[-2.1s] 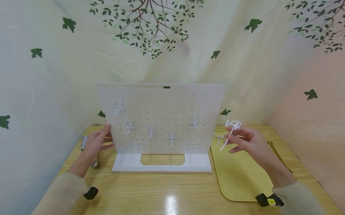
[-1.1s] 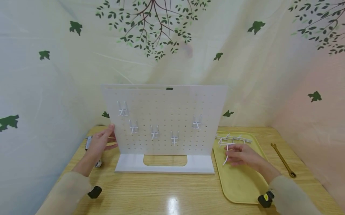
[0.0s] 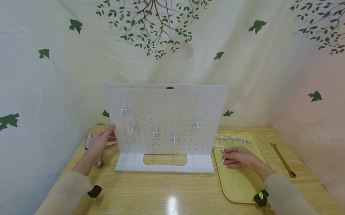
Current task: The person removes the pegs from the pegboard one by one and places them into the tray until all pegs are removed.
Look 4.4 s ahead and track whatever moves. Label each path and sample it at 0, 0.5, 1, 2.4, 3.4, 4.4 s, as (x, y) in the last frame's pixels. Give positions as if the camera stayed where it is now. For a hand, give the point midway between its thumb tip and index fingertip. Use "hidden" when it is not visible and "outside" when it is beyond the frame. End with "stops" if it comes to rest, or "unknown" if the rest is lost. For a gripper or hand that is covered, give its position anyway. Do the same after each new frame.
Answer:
right hand: (223, 154) (224, 154) (225, 154) (161, 131) (124, 115) (118, 113)

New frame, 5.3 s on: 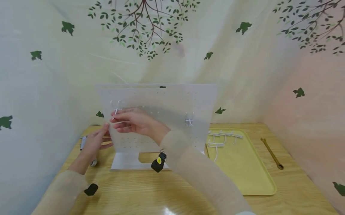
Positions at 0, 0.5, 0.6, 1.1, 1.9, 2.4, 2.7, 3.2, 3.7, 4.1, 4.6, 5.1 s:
white wire peg hook: (116, 109) (129, 105) (134, 105) (171, 106) (215, 102) (227, 122) (233, 136) (233, 143) (229, 144) (228, 145) stops
right hand: (113, 116) (127, 113) (132, 114) (168, 115) (213, 111) (226, 130) (233, 141) (232, 148) stops

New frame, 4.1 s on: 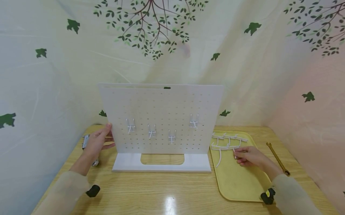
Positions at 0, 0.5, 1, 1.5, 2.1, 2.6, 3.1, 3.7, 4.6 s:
right hand: (233, 154) (233, 153) (234, 153) (232, 143) (211, 131) (200, 128) (193, 126) stops

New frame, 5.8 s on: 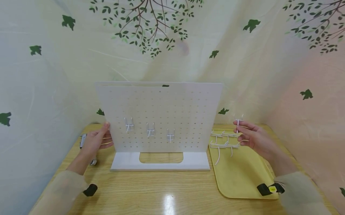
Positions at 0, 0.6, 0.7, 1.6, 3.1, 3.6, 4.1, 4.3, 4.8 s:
white wire peg hook: (238, 121) (248, 134) (247, 135) (242, 146) stops
right hand: (236, 127) (246, 138) (245, 139) (241, 149) (242, 151) (239, 149) (218, 147) (208, 147) (191, 143)

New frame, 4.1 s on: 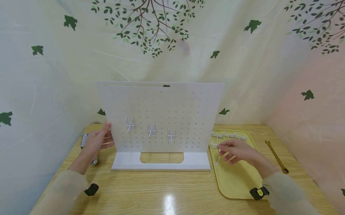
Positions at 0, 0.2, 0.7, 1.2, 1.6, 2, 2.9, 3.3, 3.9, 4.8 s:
white wire peg hook: (171, 136) (171, 136) (171, 136) (171, 136) (171, 136) (171, 135) (171, 135) (171, 135) (173, 133) (207, 130)
right hand: (219, 148) (209, 148) (191, 143) (174, 139) (170, 139) (169, 139) (168, 139) (168, 139) (170, 138) (203, 137)

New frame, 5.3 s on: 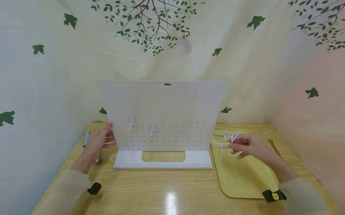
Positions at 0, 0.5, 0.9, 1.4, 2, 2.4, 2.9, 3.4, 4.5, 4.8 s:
white wire peg hook: (232, 139) (233, 155) (229, 161) stops
right hand: (231, 147) (234, 161) (232, 168) (231, 168) (229, 168) (230, 168) (225, 155) (195, 142) (150, 133) (150, 134)

